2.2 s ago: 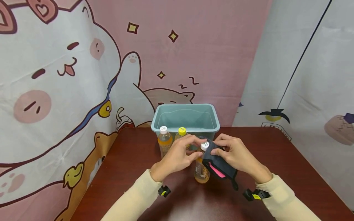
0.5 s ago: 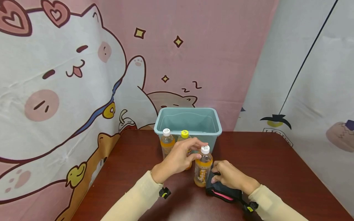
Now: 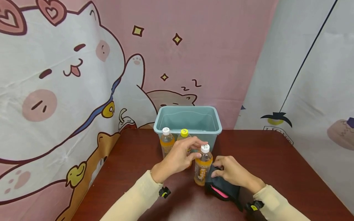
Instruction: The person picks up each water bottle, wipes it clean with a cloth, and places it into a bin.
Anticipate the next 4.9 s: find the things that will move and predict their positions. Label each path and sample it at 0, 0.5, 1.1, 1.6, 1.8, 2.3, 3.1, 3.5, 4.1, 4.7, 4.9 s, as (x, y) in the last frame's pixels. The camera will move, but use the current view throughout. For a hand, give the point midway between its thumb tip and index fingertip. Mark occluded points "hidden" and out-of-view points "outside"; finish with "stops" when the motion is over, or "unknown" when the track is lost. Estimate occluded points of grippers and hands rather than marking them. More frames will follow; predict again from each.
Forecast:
dark gray and pink cloth: (222, 185) (221, 176) (219, 167) (218, 167) (219, 168) (222, 174) (223, 188) (224, 188) (223, 181) (224, 172) (221, 168)
right hand: (214, 174) (216, 163) (214, 153) (214, 153) (215, 154) (218, 161) (216, 181) (214, 179) (215, 168) (216, 158) (214, 155)

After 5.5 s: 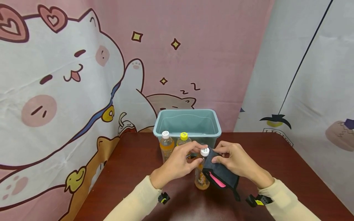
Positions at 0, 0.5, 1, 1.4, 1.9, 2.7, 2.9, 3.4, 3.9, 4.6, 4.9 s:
dark gray and pink cloth: (220, 171) (223, 178) (223, 191) (223, 192) (223, 189) (223, 176) (222, 172) (220, 171) (225, 167) (215, 169) (215, 170)
right hand: (214, 159) (216, 167) (218, 182) (217, 184) (215, 179) (216, 164) (215, 159) (215, 158) (223, 155) (212, 155) (211, 157)

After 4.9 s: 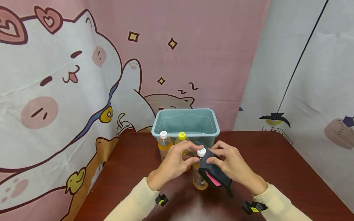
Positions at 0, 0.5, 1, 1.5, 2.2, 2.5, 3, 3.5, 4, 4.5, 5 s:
dark gray and pink cloth: (213, 169) (219, 176) (220, 188) (221, 190) (218, 177) (216, 170) (209, 169) (215, 172) (217, 183) (219, 189) (219, 189)
right hand: (209, 157) (213, 164) (210, 178) (209, 181) (211, 165) (209, 156) (207, 155) (210, 158) (211, 170) (209, 180) (209, 178)

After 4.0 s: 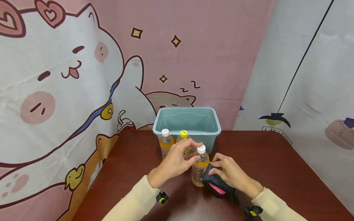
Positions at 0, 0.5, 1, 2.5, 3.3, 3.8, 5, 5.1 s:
dark gray and pink cloth: (218, 182) (219, 188) (220, 188) (210, 168) (215, 167) (219, 177) (221, 187) (221, 187)
right hand: (212, 169) (210, 179) (210, 176) (209, 154) (210, 156) (212, 166) (209, 178) (209, 178)

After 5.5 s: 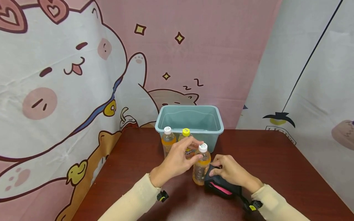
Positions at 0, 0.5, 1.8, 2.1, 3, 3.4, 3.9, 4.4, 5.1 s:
white-capped bottle with orange label: (201, 166) (202, 167) (201, 163) (201, 163) (185, 104) (175, 96) (170, 107) (172, 114) (174, 116)
dark gray and pink cloth: (222, 182) (222, 174) (224, 165) (227, 165) (232, 167) (232, 168) (233, 167) (234, 168) (235, 171)
left hand: (207, 152) (206, 152) (207, 150) (206, 148) (176, 89) (170, 82) (169, 95) (171, 104) (174, 106)
right hand: (211, 172) (214, 161) (221, 153) (226, 151) (232, 153) (230, 155) (231, 156) (232, 157) (235, 159)

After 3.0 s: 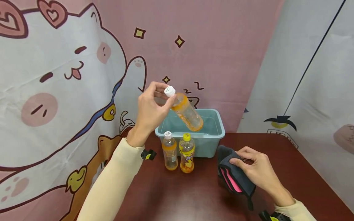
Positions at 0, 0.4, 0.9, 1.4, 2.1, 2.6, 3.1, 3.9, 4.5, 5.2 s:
white-capped bottle with orange label: (186, 110) (176, 102) (171, 111) (172, 118) stops
dark gray and pink cloth: (235, 173) (234, 173) (235, 173) (236, 174) (238, 176) (235, 180) (233, 176) (225, 169) (210, 169) (220, 179)
yellow-capped bottle with yellow label: (187, 154) (187, 154) (187, 154) (187, 154) (187, 154) (187, 154) (187, 154) (197, 163) (200, 173) (202, 172)
left hand: (176, 93) (170, 86) (170, 98) (171, 107) (174, 110) (176, 108) (195, 130) (204, 148) (206, 157) (208, 157)
right hand: (234, 158) (232, 160) (233, 161) (234, 162) (237, 164) (234, 167) (231, 164) (224, 158) (210, 156) (214, 165)

